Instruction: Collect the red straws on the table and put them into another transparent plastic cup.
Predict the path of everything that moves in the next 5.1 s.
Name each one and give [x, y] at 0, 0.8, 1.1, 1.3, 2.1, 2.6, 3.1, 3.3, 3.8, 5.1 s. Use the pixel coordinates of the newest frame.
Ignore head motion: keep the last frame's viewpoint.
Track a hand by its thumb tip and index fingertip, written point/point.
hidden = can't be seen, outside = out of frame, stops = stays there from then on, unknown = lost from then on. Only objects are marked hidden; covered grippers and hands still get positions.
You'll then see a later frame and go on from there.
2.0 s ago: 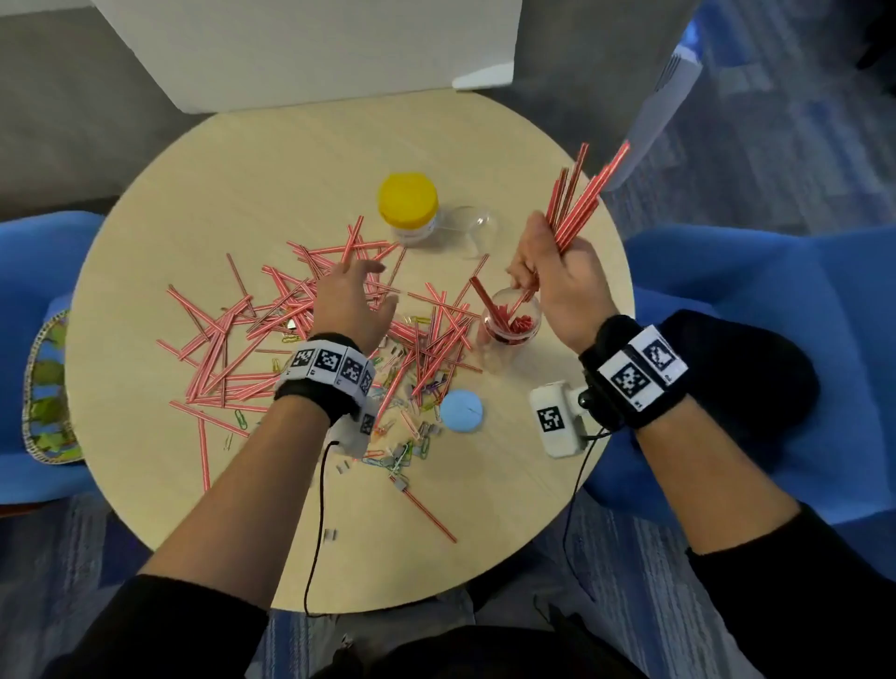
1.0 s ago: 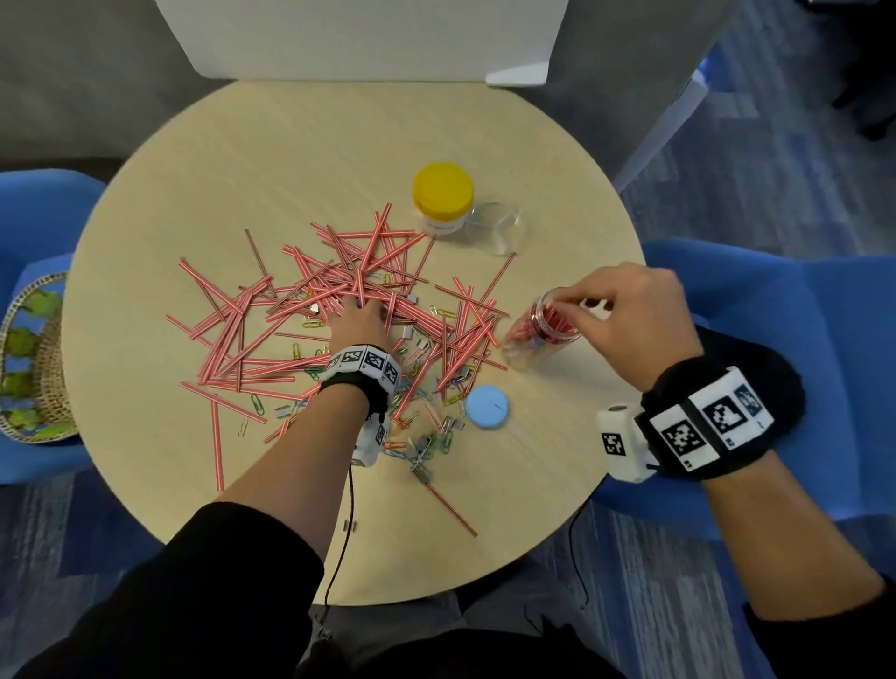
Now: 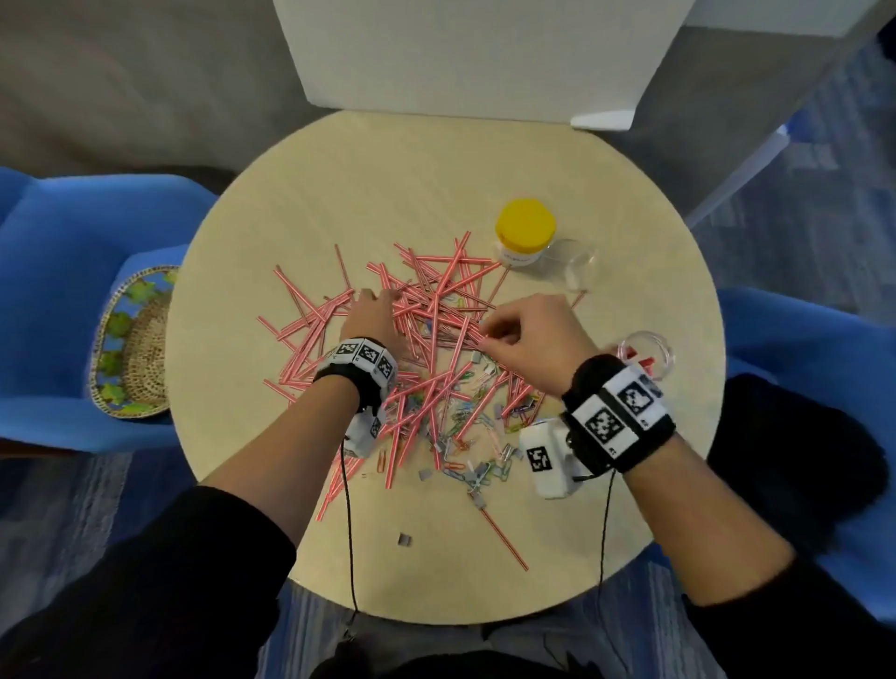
bunch of red straws: hidden [463, 317] [469, 310] [491, 306] [332, 368] [332, 354] [390, 331] [406, 323] [424, 303] [421, 290]
bunch of red straws: hidden hidden hidden hidden [263, 303] [252, 317] [305, 314] [313, 310] [345, 303] [331, 250]
left hand: [394, 338]/[397, 298] [453, 313]/[451, 304] [439, 289]/[443, 286] [415, 258]/[418, 255] [273, 326]/[264, 339] [256, 337]/[269, 334] [332, 312]/[298, 293] [347, 331]/[302, 293] [330, 311]/[331, 310] [336, 270]/[345, 267]
right hand: [485, 340]/[480, 331] [481, 326]/[475, 321] [491, 322]/[489, 321] [510, 315]/[506, 309] [326, 394]/[336, 357] [352, 359]/[348, 349] [409, 343]/[400, 335] [424, 327]/[419, 322] [425, 307]/[427, 321] [417, 302]/[429, 315]

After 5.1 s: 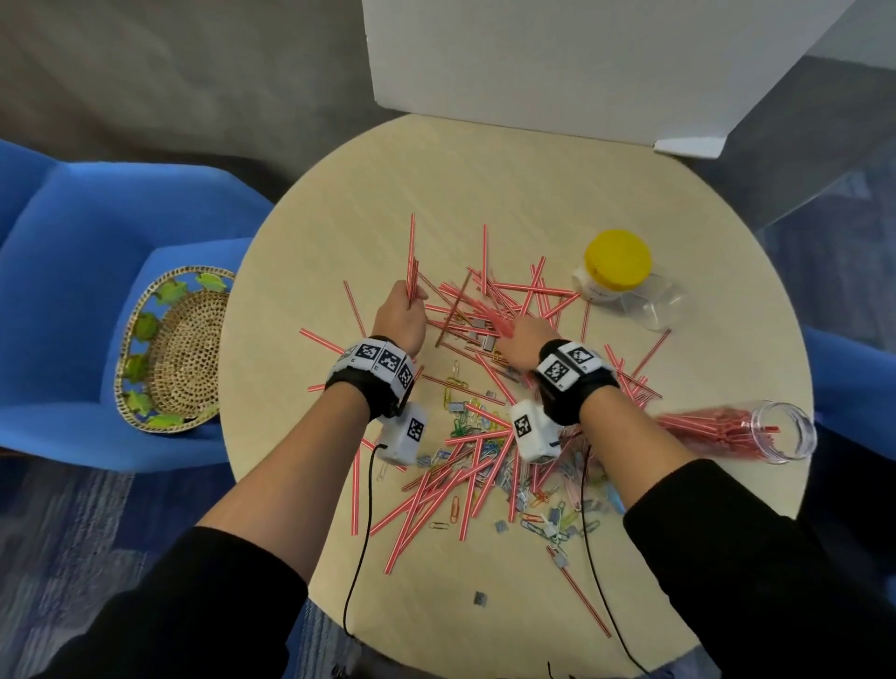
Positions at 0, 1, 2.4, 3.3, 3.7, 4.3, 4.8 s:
bunch of red straws: [504, 325] [530, 285] [523, 290] [709, 220] outside outside outside
bunch of red straws: [412, 277] [484, 228] [430, 259] [490, 246] [863, 185] outside [821, 390]
left hand: [414, 298]/[426, 296] [497, 252]/[478, 250] [433, 272]/[449, 275] [476, 214]/[482, 292] [837, 109]/[814, 243] outside/[877, 394] [871, 385]/[812, 411]
right hand: [499, 337]/[511, 352] [500, 320]/[523, 286] [517, 298]/[504, 309] [673, 190]/[674, 262] outside outside outside

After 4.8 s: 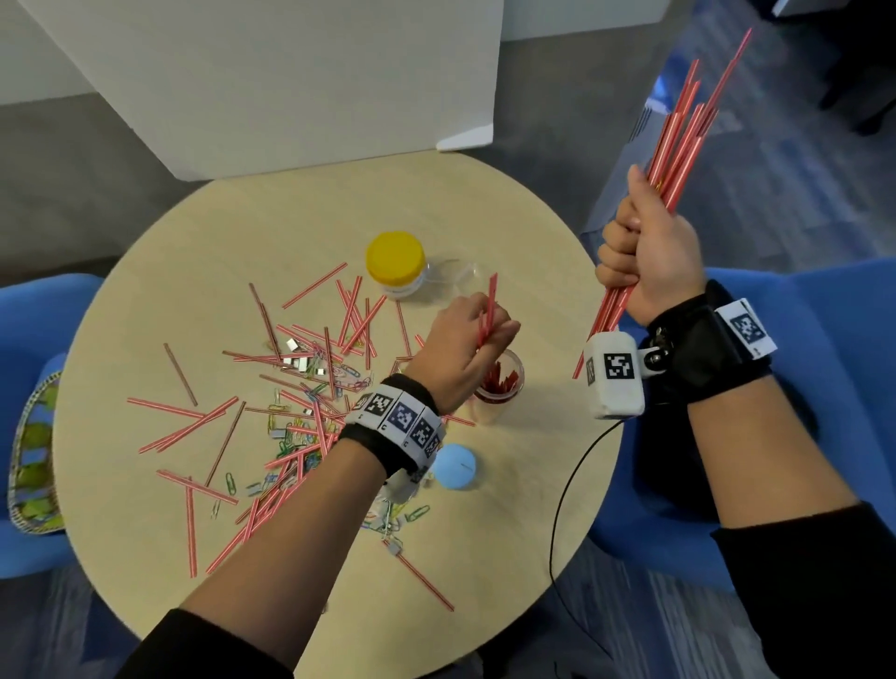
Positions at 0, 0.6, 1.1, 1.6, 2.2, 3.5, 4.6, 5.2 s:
bunch of red straws: [658, 207] [650, 198] [674, 167] [568, 229] [489, 367] [466, 393] stops
bunch of red straws: [487, 325] [490, 371] [493, 382] hidden hidden hidden hidden hidden
bunch of red straws: hidden hidden hidden hidden hidden hidden [296, 472] [299, 446]
left hand: [510, 309]/[495, 345] [512, 342]/[503, 347] [494, 342]/[495, 332] [392, 329]/[391, 311] [327, 416]/[278, 387] [326, 417]/[276, 389] [316, 493]/[290, 443] [313, 437]/[307, 438]
right hand: [633, 169]/[649, 228] [625, 157]/[641, 222] [653, 99]/[668, 186] [543, 195]/[546, 265] [468, 341]/[476, 353] [487, 381]/[476, 381] [371, 441]/[364, 396] [355, 412]/[367, 408]

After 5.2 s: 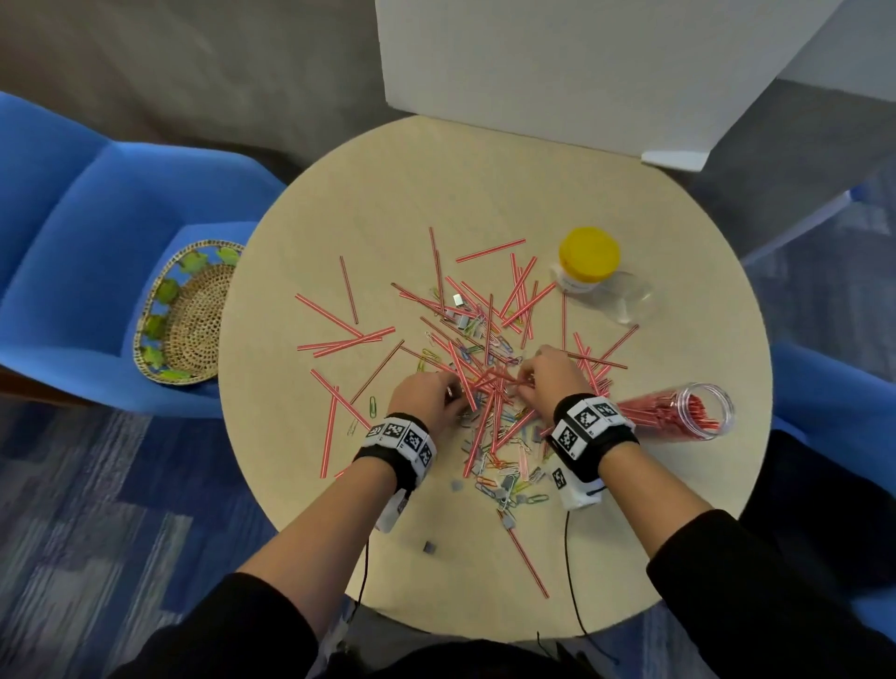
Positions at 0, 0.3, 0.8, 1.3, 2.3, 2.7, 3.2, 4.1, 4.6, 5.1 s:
bunch of red straws: [451, 398] [459, 375] [442, 382] [437, 330] [420, 392] [409, 386] [403, 366] [432, 380] [451, 353] [391, 289]
bunch of red straws: [515, 381] [539, 343] [488, 379] [522, 371] [527, 388] [495, 398] [507, 346] [491, 331] [486, 337] [536, 321]
left hand: [467, 394]/[458, 393] [467, 374]/[463, 376] [462, 365]/[462, 361] [447, 320]/[461, 322] [424, 393]/[420, 406] [421, 382]/[420, 400] [409, 366]/[421, 380] [436, 401]/[416, 405] [465, 378]/[434, 383] [394, 294]/[399, 318]
right hand: [512, 386]/[523, 387] [533, 336]/[536, 344] [485, 387]/[505, 391] [525, 379]/[527, 396] [509, 385]/[517, 409] [481, 411]/[501, 424] [497, 341]/[495, 352] [504, 343]/[502, 349] [465, 362]/[474, 365] [539, 317]/[535, 320]

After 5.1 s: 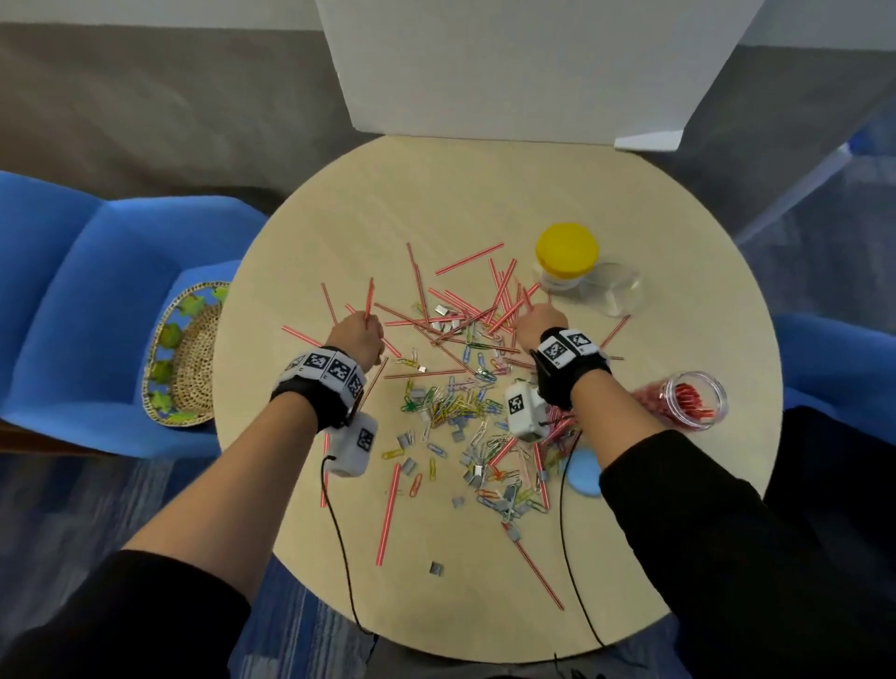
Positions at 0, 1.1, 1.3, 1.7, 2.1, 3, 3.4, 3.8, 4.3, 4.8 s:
bunch of red straws: [368, 311] [426, 266] [429, 273] [422, 275] [431, 258] [456, 293] [424, 273] [395, 266] [393, 247] [406, 249]
bunch of red straws: [521, 325] [467, 284] [471, 288] [503, 285] [518, 273] [492, 233] [467, 242] [481, 243] [519, 255] [533, 205]
left hand: [372, 315]/[380, 338] [426, 283]/[419, 291] [423, 289]/[420, 298] [421, 268]/[433, 270] [432, 252]/[445, 262] [450, 298]/[445, 307] [424, 271]/[424, 285] [395, 246]/[416, 252] [416, 262]/[400, 267] [409, 271]/[399, 280]
right hand: [522, 321]/[520, 324] [477, 300]/[481, 299] [477, 309]/[484, 306] [487, 276]/[478, 280] [515, 261]/[503, 269] [486, 239]/[471, 247] [464, 266]/[470, 267] [469, 244]/[468, 248] [508, 227]/[503, 250] [526, 149]/[524, 180]

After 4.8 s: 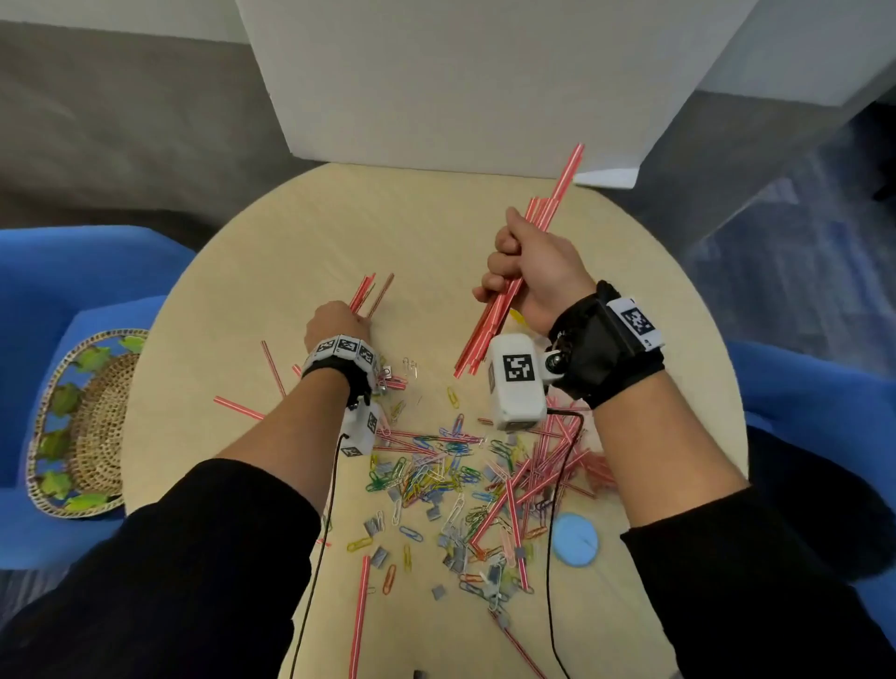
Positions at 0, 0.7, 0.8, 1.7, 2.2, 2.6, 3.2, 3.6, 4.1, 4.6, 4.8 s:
bunch of red straws: [361, 297] [546, 388] [580, 403] [744, 451] [708, 466] [722, 460] [734, 517] [734, 517] [734, 517] hidden hidden
bunch of red straws: [517, 273] [879, 416] outside [890, 445] [887, 438] [884, 442] [883, 453] [872, 451] [874, 442] [815, 435] [755, 447]
left hand: [366, 323]/[355, 332] [572, 376]/[589, 367] [598, 388]/[596, 393] [792, 418]/[749, 466] [759, 458]/[717, 458] [736, 460]/[735, 422] [744, 469]/[757, 443] [705, 459]/[719, 435] [723, 502]/[700, 486] [527, 436]/[501, 401] [495, 476]/[443, 427]
right hand: [505, 210]/[508, 249] [832, 316]/[860, 401] [860, 343]/[887, 424] [862, 380]/[876, 442] [862, 373]/[872, 431] [859, 382]/[867, 440] [862, 388]/[870, 448] [851, 387]/[858, 446] [857, 379]/[861, 438] [807, 373]/[799, 439] [729, 406]/[729, 463]

